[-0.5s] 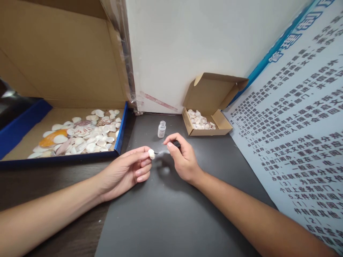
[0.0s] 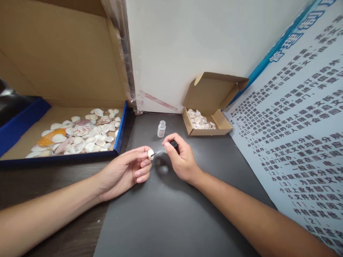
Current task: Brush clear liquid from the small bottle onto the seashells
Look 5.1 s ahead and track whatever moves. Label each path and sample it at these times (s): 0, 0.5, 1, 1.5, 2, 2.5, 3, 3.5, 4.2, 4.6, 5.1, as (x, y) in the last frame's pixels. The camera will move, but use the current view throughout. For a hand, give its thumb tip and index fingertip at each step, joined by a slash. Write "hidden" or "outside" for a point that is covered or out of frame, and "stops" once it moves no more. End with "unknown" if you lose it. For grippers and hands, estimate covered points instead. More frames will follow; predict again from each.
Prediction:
black-capped applicator brush: (167, 148) (167, 148) (166, 148) (162, 168) (155, 173) (156, 170) (159, 164) (155, 172) (155, 173) (154, 174) (158, 170)
right hand: (165, 143)/(165, 147) (164, 143)/(164, 146) (165, 148)/(165, 150) (157, 174)/(152, 165) (154, 182)/(146, 171) (153, 187)/(149, 185) (156, 183)/(151, 186) (158, 191)/(154, 194) (160, 193)/(157, 198) (160, 193)/(156, 197) (164, 190)/(163, 196)

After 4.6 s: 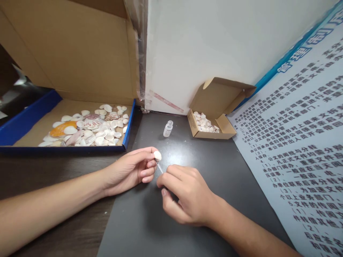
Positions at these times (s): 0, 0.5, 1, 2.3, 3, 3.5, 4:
black-capped applicator brush: (162, 171) (165, 168) (168, 165) stops
right hand: (168, 189)/(162, 193) (172, 186)/(170, 193) (173, 181)/(172, 187) (171, 180)/(171, 187) (171, 184)/(171, 192) (173, 189)/(169, 191) (176, 190)/(171, 193)

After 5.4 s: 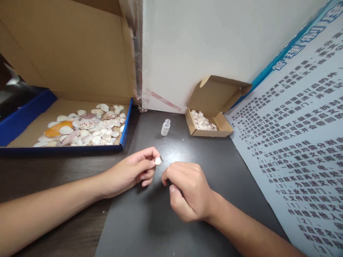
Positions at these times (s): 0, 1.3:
black-capped applicator brush: (166, 165) (172, 161)
right hand: (174, 188)/(169, 192) (169, 172)/(167, 168)

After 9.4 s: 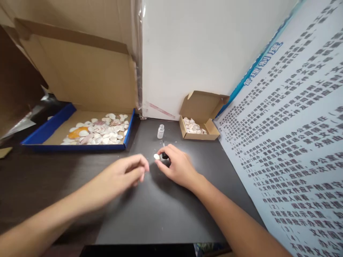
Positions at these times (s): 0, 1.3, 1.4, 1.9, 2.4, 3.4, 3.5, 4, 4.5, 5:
small white seashell: (156, 156) (151, 152) (151, 152) (153, 155) (152, 155) (150, 151) (149, 150) hidden hidden hidden
black-capped applicator brush: (165, 153) (161, 156) (160, 157) (158, 160) (159, 160) (160, 161) (160, 161) (161, 166) (162, 163) (162, 162)
left hand: (150, 166)/(148, 171) (155, 152)/(151, 156) (155, 153)/(151, 156) (155, 156)/(152, 161) (155, 156)/(151, 159) (152, 154)/(149, 155) (152, 153)/(148, 153) (123, 131)/(120, 136) (118, 136)/(120, 141) (109, 140)/(117, 138)
right hand: (159, 161)/(159, 158) (163, 166)/(163, 171) (163, 168)/(163, 172) (163, 170)/(163, 174) (160, 169)/(161, 173) (162, 171)/(160, 172) (161, 172)/(158, 172) (161, 172)/(160, 174) (161, 168)/(160, 172) (161, 167)/(160, 171)

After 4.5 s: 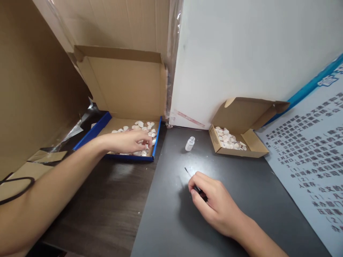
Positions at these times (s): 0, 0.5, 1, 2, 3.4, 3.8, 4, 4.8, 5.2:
black-capped applicator brush: (196, 186) (195, 184) (195, 184) (196, 175) (201, 142) (203, 141) stops
small clear bottle: (190, 144) (190, 144) (190, 144) (190, 144) (193, 149) (197, 151) (197, 151) (194, 145) (193, 145)
left hand: (148, 147)/(148, 151) (139, 150)/(146, 147) (142, 144)/(141, 144) (173, 158)/(174, 155) (196, 153)/(194, 149) (200, 156)/(193, 150) (200, 155)/(194, 149) (198, 151)/(190, 152) (198, 150)/(189, 151)
right hand: (194, 192)/(194, 197) (194, 190)/(192, 195) (193, 189)/(191, 194) (197, 185)/(193, 184) (196, 131)/(207, 143) (197, 132)/(207, 143) (196, 132)/(209, 142) (197, 130)/(209, 142) (199, 132)/(205, 143)

